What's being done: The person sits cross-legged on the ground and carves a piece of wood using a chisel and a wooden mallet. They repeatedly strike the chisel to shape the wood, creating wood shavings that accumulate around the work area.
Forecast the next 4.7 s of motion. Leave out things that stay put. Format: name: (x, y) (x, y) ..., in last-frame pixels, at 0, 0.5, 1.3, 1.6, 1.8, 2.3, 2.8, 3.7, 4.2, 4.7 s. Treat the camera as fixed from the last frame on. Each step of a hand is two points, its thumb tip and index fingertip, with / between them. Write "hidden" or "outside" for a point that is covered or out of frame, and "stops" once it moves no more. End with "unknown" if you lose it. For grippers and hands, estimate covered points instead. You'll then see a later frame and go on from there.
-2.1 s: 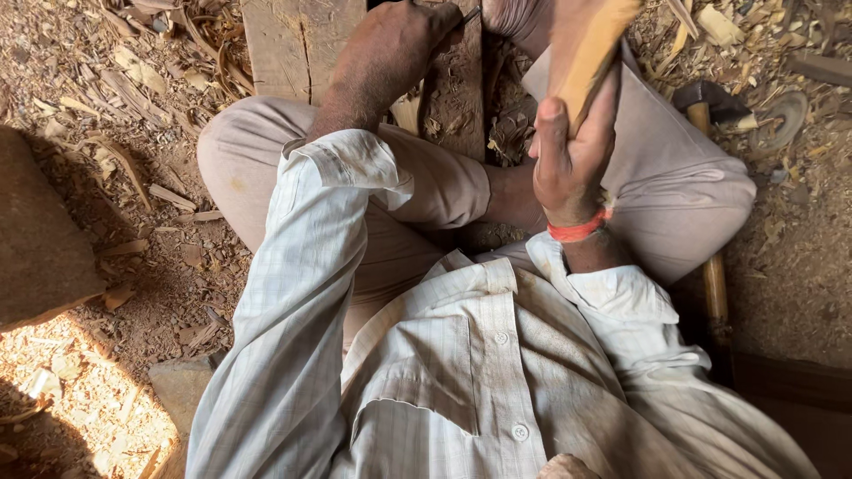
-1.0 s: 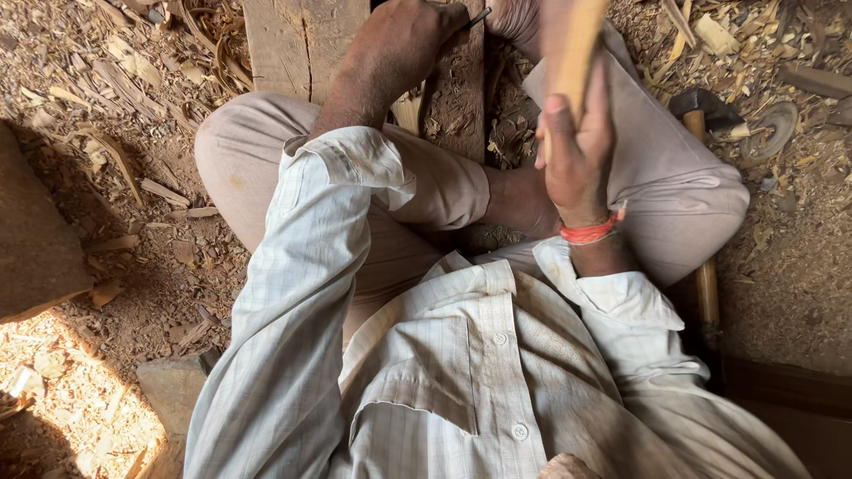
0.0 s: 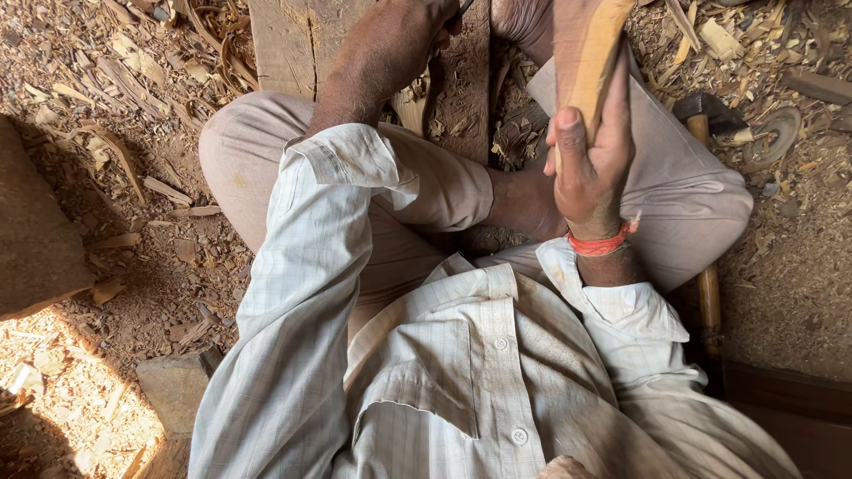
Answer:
wooden mallet: (586, 48) (581, 41) (568, 37) (511, 57) (568, 53) (604, 56) (615, 46) (610, 37) (602, 37) (619, 23)
metal chisel: (465, 7) (469, 11) (470, 13) (462, 34) (464, 27) (468, 14) (472, 12) hidden hidden hidden
left hand: (442, 31)/(446, 11) (447, 29)/(446, 22) (439, 33)/(443, 29) (433, 40)/(438, 26) (440, 22)/(443, 2) (448, 30)/(449, 23) (446, 32)/(448, 24) (440, 17)/(438, 12) (434, 24)/(438, 1) unknown
right hand: (570, 111)/(623, 52) (557, 96)/(612, 37) (552, 96)/(605, 39) (547, 100)/(598, 44) (555, 113)/(600, 59) (569, 115)/(637, 60) (576, 101)/(644, 48) (585, 89)/(646, 31) (576, 95)/(640, 35) (597, 75)/(668, 11)

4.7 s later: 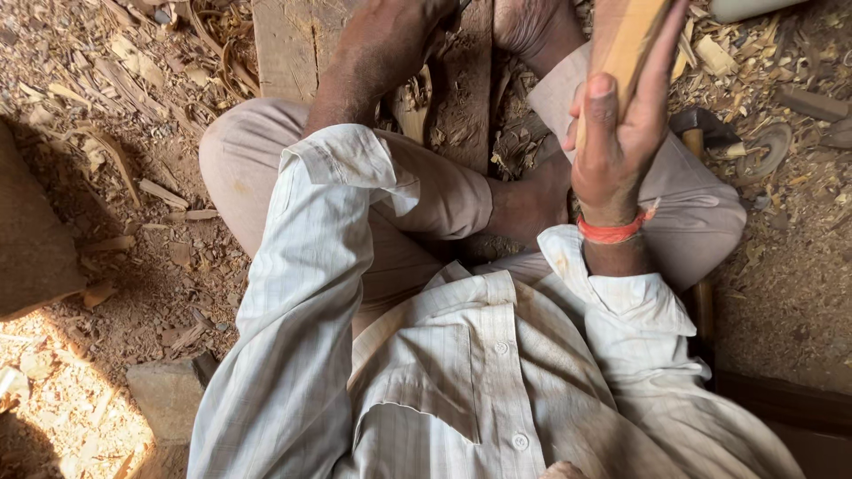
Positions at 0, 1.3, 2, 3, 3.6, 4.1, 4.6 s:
wooden mallet: (623, 33) (603, 13) (549, 24) (610, 5) (549, 13) (519, 22) (589, 9)
right hand: (601, 82)/(670, 23) (569, 51)/outside (544, 81)/(583, 15) (585, 50)/outside (553, 49)/outside (527, 77)/(554, 7) (577, 58)/outside

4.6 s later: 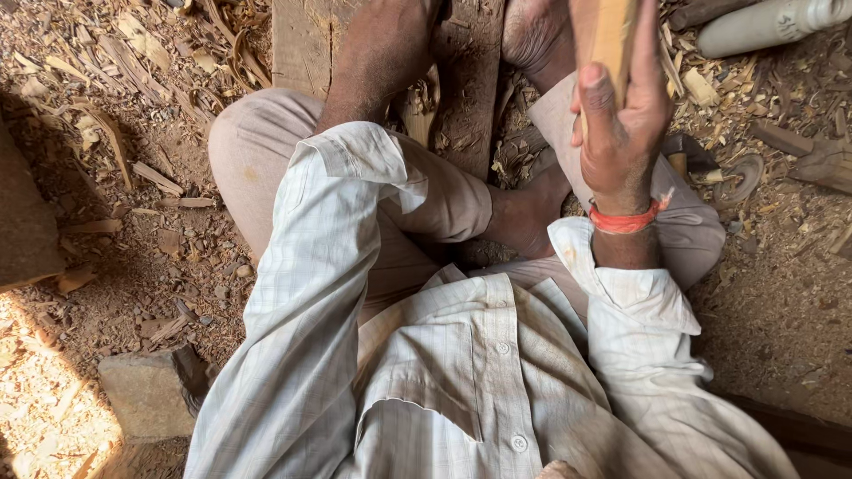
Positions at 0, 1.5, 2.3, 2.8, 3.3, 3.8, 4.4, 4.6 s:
wooden mallet: (606, 29) (548, 25) (549, 19) (555, 59) (550, 83) (541, 102) (547, 130) (547, 130)
metal chisel: hidden (464, 5) (459, 5) (438, 18) (417, 31) outside hidden hidden
left hand: (424, 33)/(425, 0) (428, 25)/outside (421, 46)/(442, 5) (451, 5)/outside (400, 40)/(396, 48) outside (351, 39)/(271, 6) (396, 42)/outside
right hand: (594, 71)/(645, 10) (542, 62)/outside (544, 48)/outside (564, 116)/(578, 73) (543, 137)/(559, 100) (523, 156)/(552, 138) (393, 131)/(414, 59) (414, 138)/(441, 69)

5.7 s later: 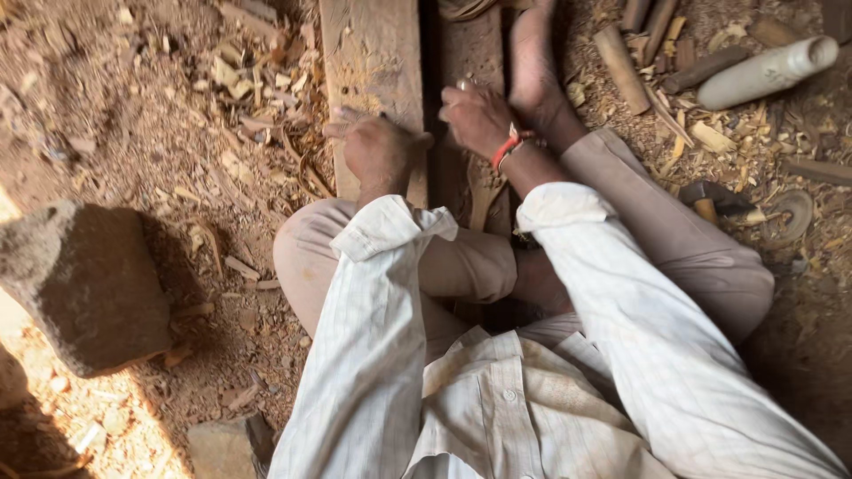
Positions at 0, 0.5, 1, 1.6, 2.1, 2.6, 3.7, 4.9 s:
wooden mallet: (544, 197) (544, 197) (544, 197) (544, 197) (544, 197) (544, 197) (544, 167) (503, 177)
metal chisel: hidden hidden hidden hidden hidden (382, 146) (427, 104) (428, 114)
thin small stick: hidden hidden hidden (433, 96) (794, 85) hidden hidden hidden
left hand: (441, 142)/(345, 99) (428, 136)/(326, 100) (420, 130)/(323, 105) (406, 124)/(331, 111) (383, 129)/(348, 125) (381, 121)/(350, 121) (434, 72)/(443, 72) (427, 64)/(438, 67)
right hand: (452, 112)/(453, 117) (455, 110)/(466, 111) (461, 110)/(471, 108) (449, 99)/(456, 92) (803, 90)/(799, 85) (579, 169)/(579, 163) (549, 195)/(575, 161) (503, 216)/(525, 172)

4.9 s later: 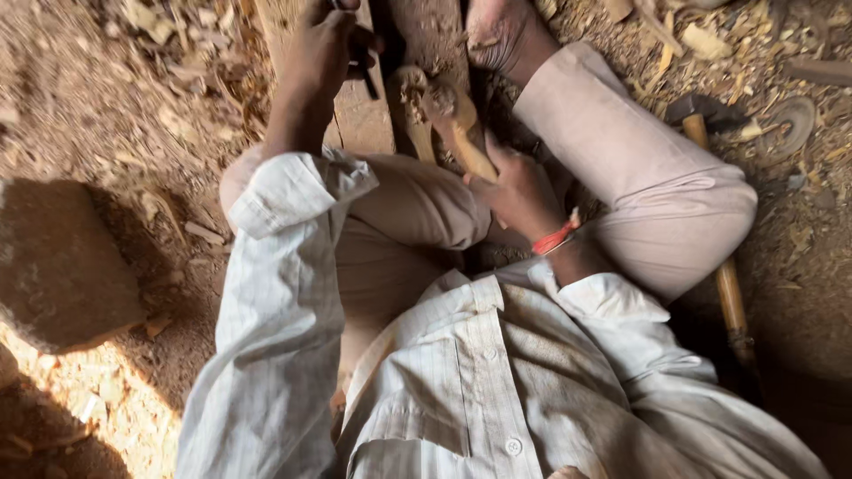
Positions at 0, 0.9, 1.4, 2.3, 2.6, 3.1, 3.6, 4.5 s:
wooden mallet: (459, 129) (559, 94) (610, 75) (656, 92) (636, 94) (627, 92) (606, 85) (662, 49)
metal chisel: (362, 64) (449, 39) (486, 49) (502, 75) (504, 69) (497, 87) (449, 71) (460, 57)
left hand: (347, 1)/(364, 3) (453, 51)/(456, 39) (466, 73)/(480, 62) (477, 94)/(492, 81) (474, 97)/(492, 82) (475, 98)/(493, 88) (465, 52)/(463, 39) (457, 58)/(464, 60)
right hand: (465, 174)/(485, 120) (552, 143)/(552, 104) (573, 117)/(636, 76) (617, 123)/(678, 95) (593, 133)/(626, 106) (596, 130)/(608, 117) (580, 133)/(601, 97) (634, 44)/(664, 23)

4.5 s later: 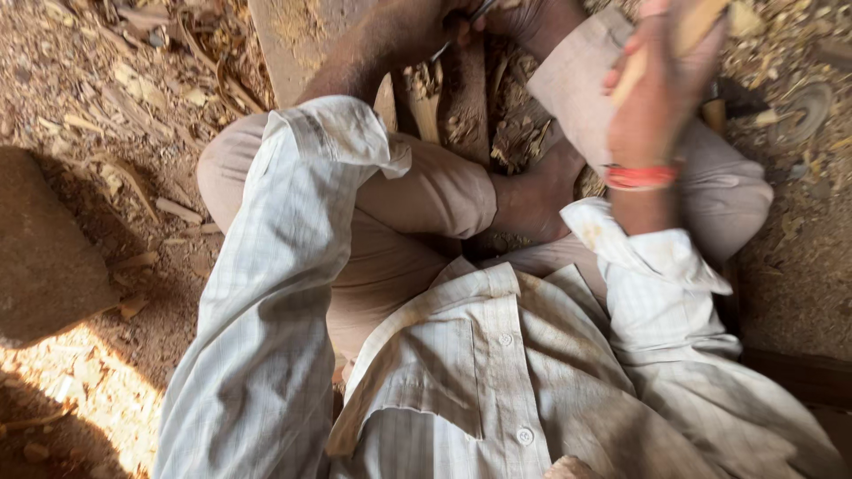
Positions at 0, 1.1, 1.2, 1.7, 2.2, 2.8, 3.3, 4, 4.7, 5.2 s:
wooden mallet: (692, 27) (600, 15) outside outside (558, 2) hidden hidden (554, 51) outside outside
metal chisel: (466, 21) hidden hidden outside hidden hidden outside hidden hidden hidden
left hand: (463, 22)/(470, 25) (419, 12)/outside (421, 17)/outside (417, 14)/outside outside (411, 14)/outside (406, 11)/outside (399, 14)/outside (412, 30)/outside (400, 16)/outside
right hand: (662, 19)/outside outside outside outside (562, 51)/outside outside outside (562, 114)/(580, 59) outside outside

